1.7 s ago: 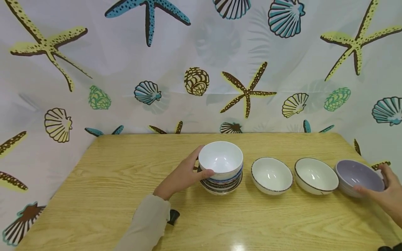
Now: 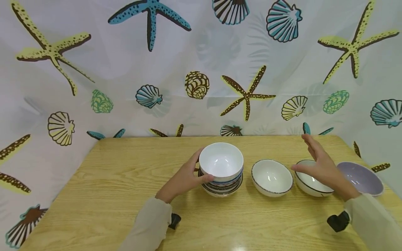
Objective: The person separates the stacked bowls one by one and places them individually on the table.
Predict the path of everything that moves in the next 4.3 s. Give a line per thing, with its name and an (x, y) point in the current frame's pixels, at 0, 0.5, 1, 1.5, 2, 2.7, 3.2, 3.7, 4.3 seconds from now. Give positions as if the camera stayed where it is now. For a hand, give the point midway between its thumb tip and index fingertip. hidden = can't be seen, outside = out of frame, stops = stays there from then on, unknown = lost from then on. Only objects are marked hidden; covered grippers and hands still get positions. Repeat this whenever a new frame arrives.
plain white bowl: (221, 161) (221, 161) (221, 161) (221, 161) (221, 161) (220, 161) (223, 157) (231, 155) (237, 167)
right hand: (278, 146) (254, 145) (235, 150) (220, 154) (214, 155) (212, 156) (214, 153) (221, 151) (228, 161)

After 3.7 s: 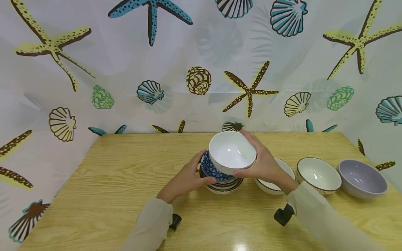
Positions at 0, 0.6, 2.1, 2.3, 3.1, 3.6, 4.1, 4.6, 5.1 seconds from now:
plain white bowl: (232, 152) (239, 164) (226, 222) (225, 223) stops
right hand: (222, 148) (229, 159) (217, 207) (216, 209) (216, 211) (217, 211) (222, 202) (227, 194) (231, 180)

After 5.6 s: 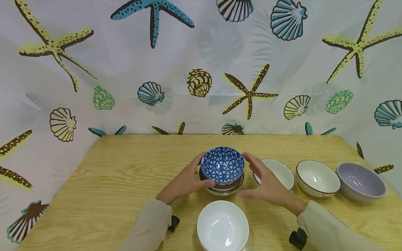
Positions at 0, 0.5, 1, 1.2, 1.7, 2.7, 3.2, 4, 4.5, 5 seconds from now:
blue triangle-patterned bowl: (222, 165) (222, 165) (222, 165) (222, 166) (222, 165) (230, 164) (245, 170) (270, 195) (279, 212) (280, 220)
right hand: (227, 167) (219, 161) (214, 160) (213, 161) (213, 161) (221, 159) (234, 166) (258, 189) (265, 203) (265, 209)

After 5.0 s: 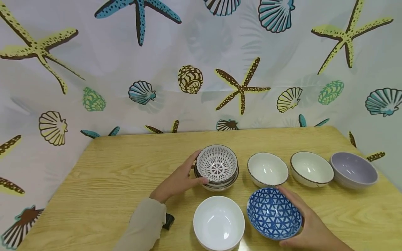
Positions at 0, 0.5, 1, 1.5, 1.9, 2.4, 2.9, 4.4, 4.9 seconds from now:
right hand: (260, 203) (263, 203) (266, 206) (268, 202) (265, 194) (255, 176) (237, 164) (211, 155) (207, 160)

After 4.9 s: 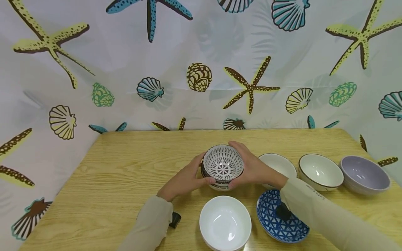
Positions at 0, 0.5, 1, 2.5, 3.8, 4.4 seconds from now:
black-and-white patterned bowl: (223, 164) (223, 164) (223, 164) (232, 159) (266, 156) (291, 166)
right hand: (214, 159) (213, 161) (212, 161) (222, 154) (251, 152) (274, 161)

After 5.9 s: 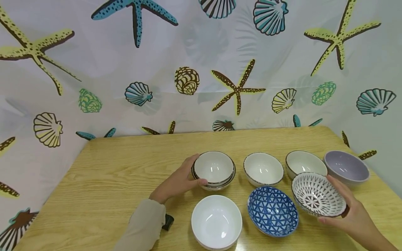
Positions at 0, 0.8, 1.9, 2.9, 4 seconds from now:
black-and-white patterned bowl: (318, 195) (324, 205) (328, 206) (319, 206) (319, 206)
right hand: (300, 188) (303, 195) (310, 198) (301, 173) (240, 155)

